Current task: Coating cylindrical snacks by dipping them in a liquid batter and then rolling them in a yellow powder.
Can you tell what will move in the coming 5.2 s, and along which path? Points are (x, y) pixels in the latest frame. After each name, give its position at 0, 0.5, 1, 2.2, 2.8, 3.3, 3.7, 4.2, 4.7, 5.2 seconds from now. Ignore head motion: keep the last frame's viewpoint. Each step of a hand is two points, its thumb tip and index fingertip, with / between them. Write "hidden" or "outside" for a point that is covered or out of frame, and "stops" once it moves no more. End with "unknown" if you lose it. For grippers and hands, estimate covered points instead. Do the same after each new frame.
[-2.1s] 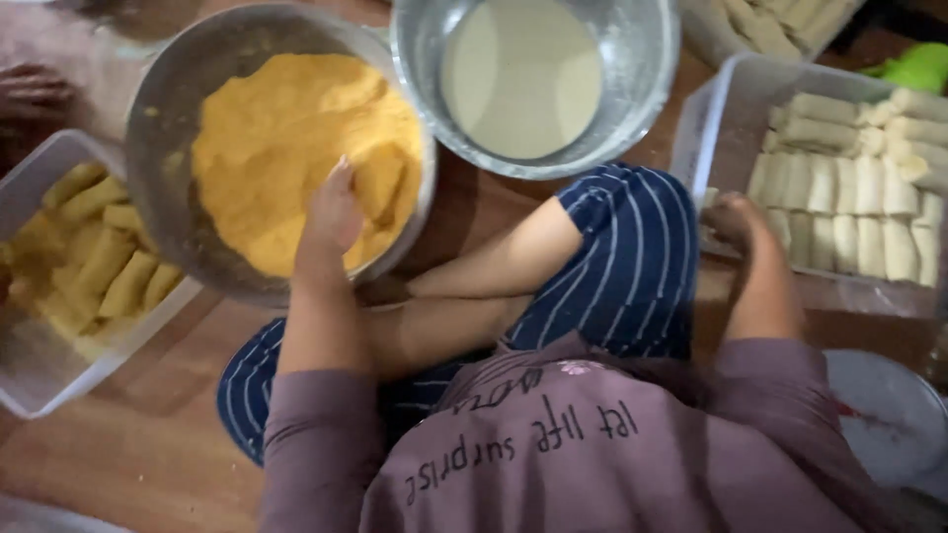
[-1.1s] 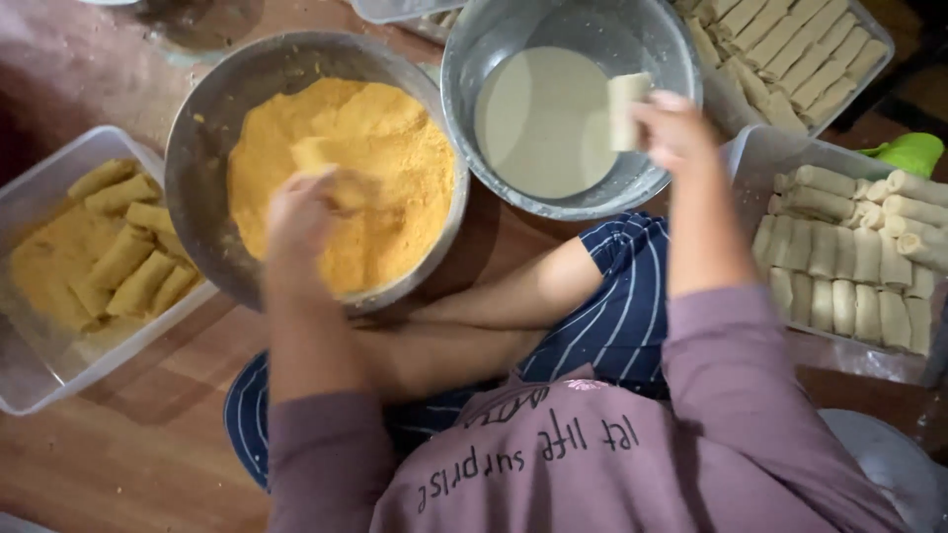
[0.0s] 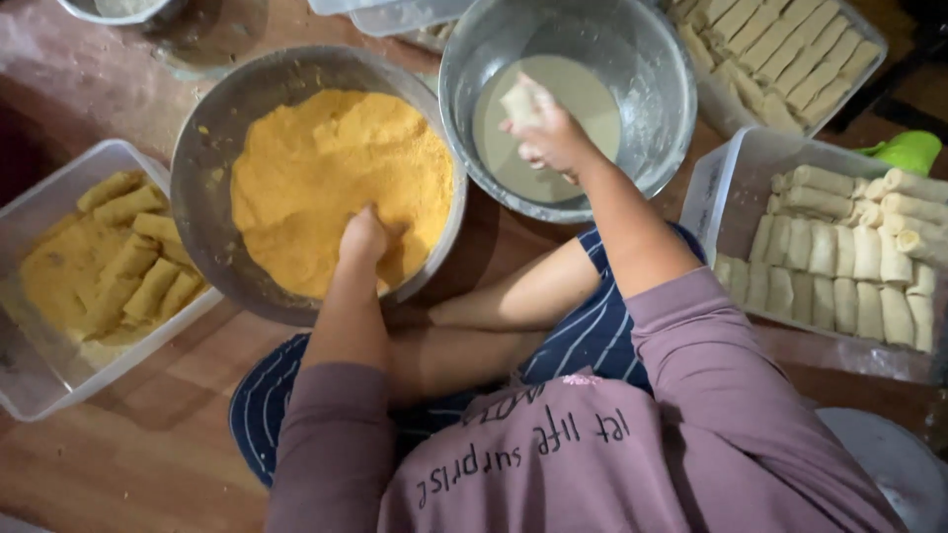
cylindrical snack roll: (523, 105) (414, 211) (403, 199) (236, 174) (88, 269) stops
cylindrical snack roll: (721, 277) (721, 277) (706, 273) (562, 125) (537, 130) (429, 207) (400, 217) (410, 211) (332, 191) (103, 290)
cylindrical snack roll: (738, 283) (738, 283) (738, 283) (738, 283) (738, 283) (738, 283) (738, 283) (745, 253) (754, 220) (763, 184)
left hand: (395, 222)/(378, 207) (425, 227)/(414, 206) (370, 190)/(374, 205) (258, 180)/(248, 180) (410, 200)/(381, 163) (407, 184)/(404, 196) (386, 195)/(375, 192) (422, 218)/(402, 206) (354, 196)/(349, 194) (120, 255)/(98, 274)
right hand: (515, 129)/(514, 90) (586, 132)/(580, 126) (707, 255)/(716, 258) (563, 126)/(568, 122) (528, 108)/(524, 118) (459, 175)/(450, 169) (744, 191)/(744, 191) (707, 253)/(705, 256) (707, 240)/(706, 244) (763, 176)/(773, 167)

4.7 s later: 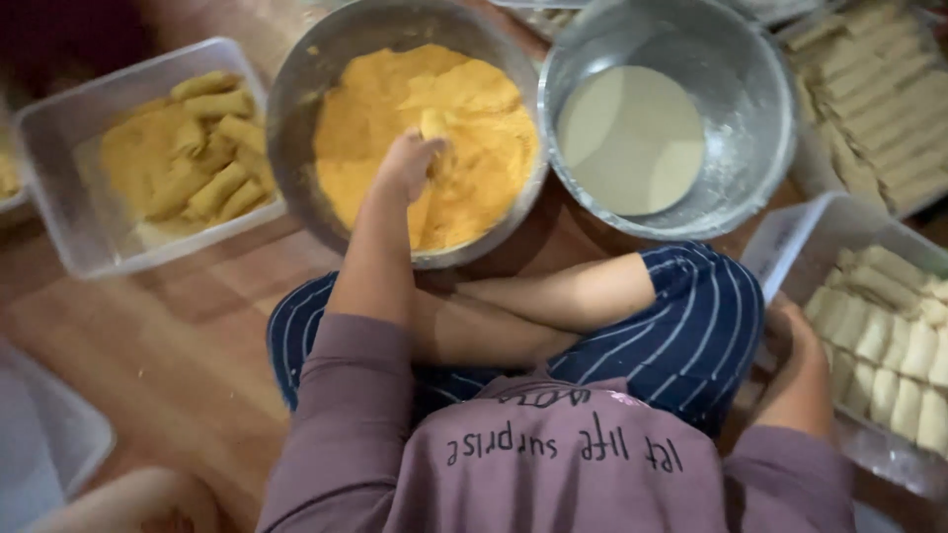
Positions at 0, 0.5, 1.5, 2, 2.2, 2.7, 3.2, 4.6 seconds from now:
cylindrical snack roll: (434, 130) (194, 165) (229, 158) stops
cylindrical snack roll: (828, 273) (849, 247) (653, 111) (499, 182) (495, 174) (485, 179) (491, 184) (157, 120)
cylindrical snack roll: (797, 333) (797, 333) (797, 333) (797, 333) (797, 333) (787, 332) hidden (661, 102)
left hand: (444, 144)/(437, 141) (210, 138)/(183, 151) (477, 198)/(439, 185) (460, 156)/(463, 175) (487, 197)/(478, 183) (468, 153)/(462, 152) (486, 202)/(476, 191) (498, 166)/(497, 133)
right hand: (770, 288)/(767, 292) (854, 238)/(866, 233) (660, 87)/(634, 96) (517, 169)/(509, 157) (612, 126)/(612, 118) (794, 335)/(809, 337) (767, 327)/(771, 327) (661, 88)/(643, 92)

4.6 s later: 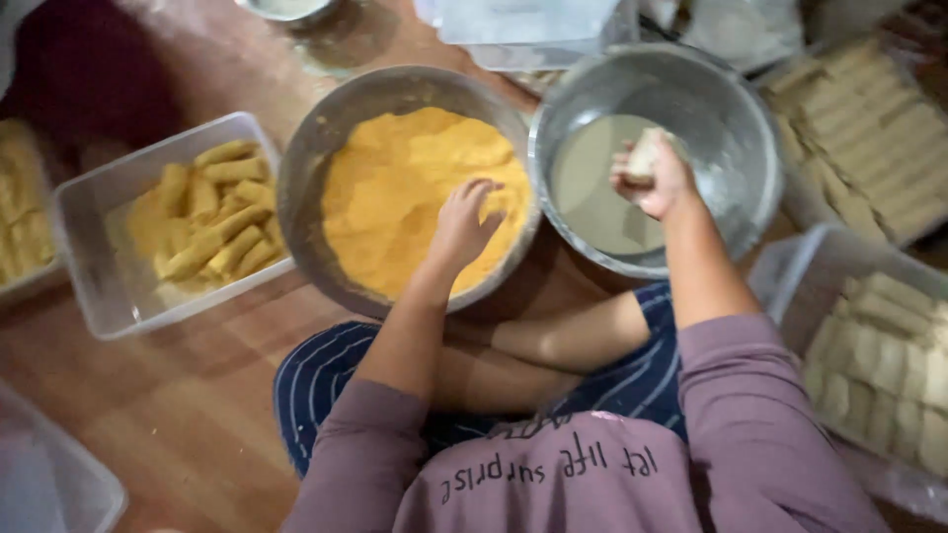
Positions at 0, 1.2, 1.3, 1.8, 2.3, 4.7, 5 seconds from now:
cylindrical snack roll: (644, 154) (479, 232) (479, 232) (493, 227) (270, 198) (214, 180) (214, 180)
cylindrical snack roll: hidden hidden (831, 390) (874, 345) (632, 186) (454, 234) (470, 254)
left hand: (497, 218)/(494, 188) (457, 204)/(435, 207) (460, 200)/(451, 205) (490, 246)/(486, 221) (256, 171)/(254, 184) (434, 202)/(410, 212) (484, 253)/(460, 246)
right hand: (642, 143)/(627, 146) (838, 365)/(854, 367) (837, 386)/(853, 395) (846, 349)/(863, 355) (641, 200)/(644, 192) unknown

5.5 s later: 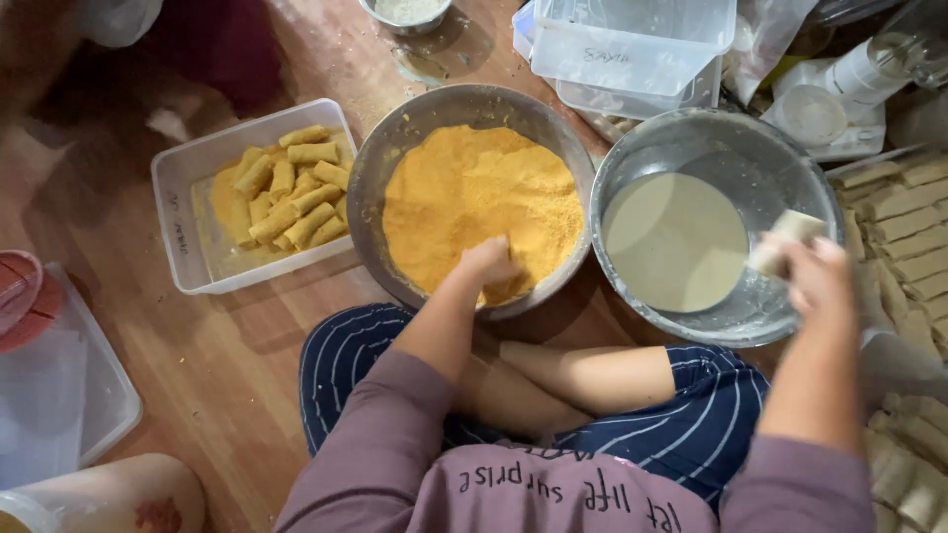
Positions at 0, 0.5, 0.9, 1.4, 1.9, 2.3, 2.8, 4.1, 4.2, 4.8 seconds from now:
cylindrical snack roll: (508, 269) (491, 218) (282, 174) (240, 200) stops
cylindrical snack roll: (785, 241) (673, 229) (701, 218) (654, 193) (515, 233) (515, 242) (520, 247) (328, 189) stops
cylindrical snack roll: hidden hidden hidden hidden hidden hidden hidden (699, 246) (700, 241) (607, 246)
left hand: (522, 268)/(504, 258) (497, 227)/(492, 216) (272, 164)/(270, 175) (522, 265)/(509, 236) (512, 248)/(498, 232) (492, 209)/(482, 213) (518, 262)/(515, 255) (484, 200)/(462, 177) (499, 212)/(487, 190) (522, 258)/(509, 252)
right hand: (790, 246)/(797, 241) (675, 239)/(682, 234) (715, 202)/(698, 209) (649, 221)/(673, 178) (706, 207)/(702, 198) (935, 512)/outside (892, 506)/(918, 529) (710, 233)/(705, 234) (705, 238)/(708, 236) (625, 252)/(618, 227)

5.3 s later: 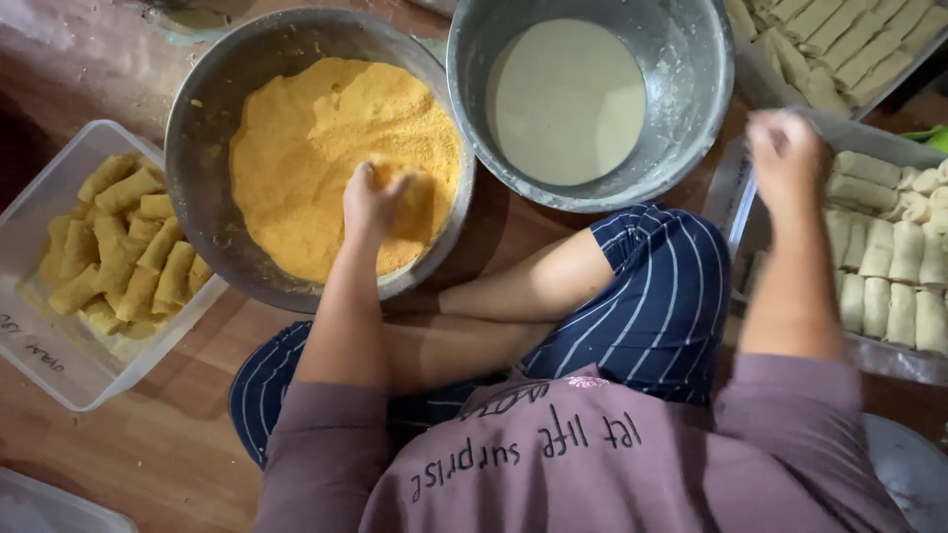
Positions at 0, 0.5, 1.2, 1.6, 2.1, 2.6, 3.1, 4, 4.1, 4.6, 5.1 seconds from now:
cylindrical snack roll: (406, 192) (420, 203) (220, 181) (123, 230) (123, 230) (123, 230) (123, 230) (123, 230) (123, 230) hidden hidden
cylindrical snack roll: (760, 276) (764, 272) (684, 82) (603, 93) (614, 69) (435, 185) (424, 189) (392, 164) (330, 147) (124, 176) (124, 176)
cylindrical snack roll: hidden hidden hidden hidden hidden hidden hidden (584, 106) (578, 115) (588, 82) (423, 185)
left hand: (404, 181)/(378, 173) (429, 199)/(407, 186) (195, 175)/(201, 141) (202, 167)/(200, 151) (440, 200)/(401, 181) (439, 168)/(428, 166) (399, 161)/(374, 172) (407, 177)/(397, 156) (351, 156)/(336, 150) (261, 142)/(224, 128) (413, 163)/(407, 176)
right hand: (751, 142)/(757, 131) (751, 276)/(773, 277) (694, 95)/(701, 77) (607, 88)/(607, 82) (597, 67)/(593, 63) (499, 132)/(487, 130) (879, 246)/(882, 241) (594, 121)/(598, 108) (584, 120)/(592, 109) (587, 64)/(577, 63) (483, 127)/(465, 115)

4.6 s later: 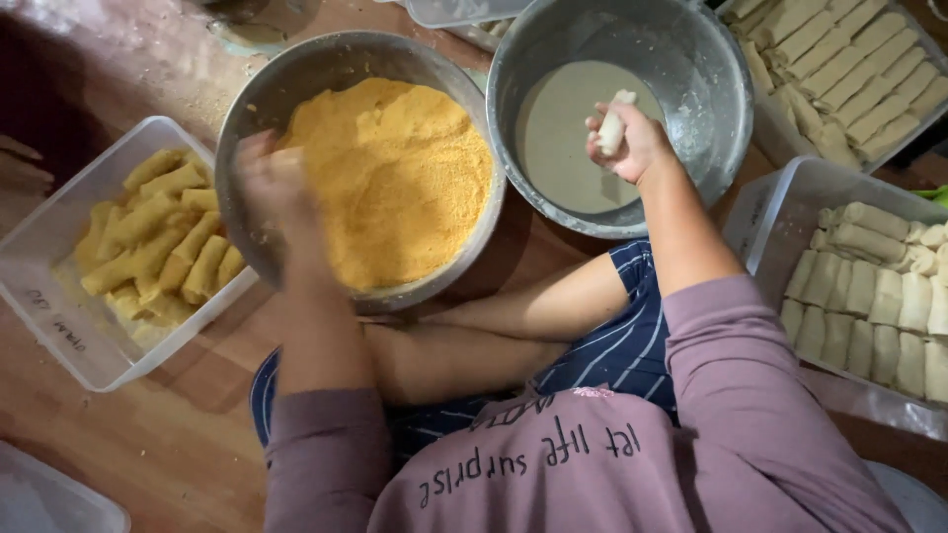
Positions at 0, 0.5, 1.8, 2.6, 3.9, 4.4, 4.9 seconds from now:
cylindrical snack roll: (613, 123) (450, 211) (392, 156) (198, 219) stops
cylindrical snack roll: (789, 323) (789, 323) (793, 315) (715, 110) (501, 181) (483, 196) (464, 159)
left hand: (306, 163)/(273, 148) (443, 190)/(435, 201) (391, 175)/(386, 163) (389, 170)/(376, 156) (490, 193)/(475, 187) (466, 193)/(456, 193) (458, 181)/(451, 180)
right hand: (615, 108)/(605, 106) (515, 161)/(499, 148) (805, 327)/(819, 317) (705, 118)/(718, 113) (542, 147)/(534, 142) outside (947, 204)/(932, 181)

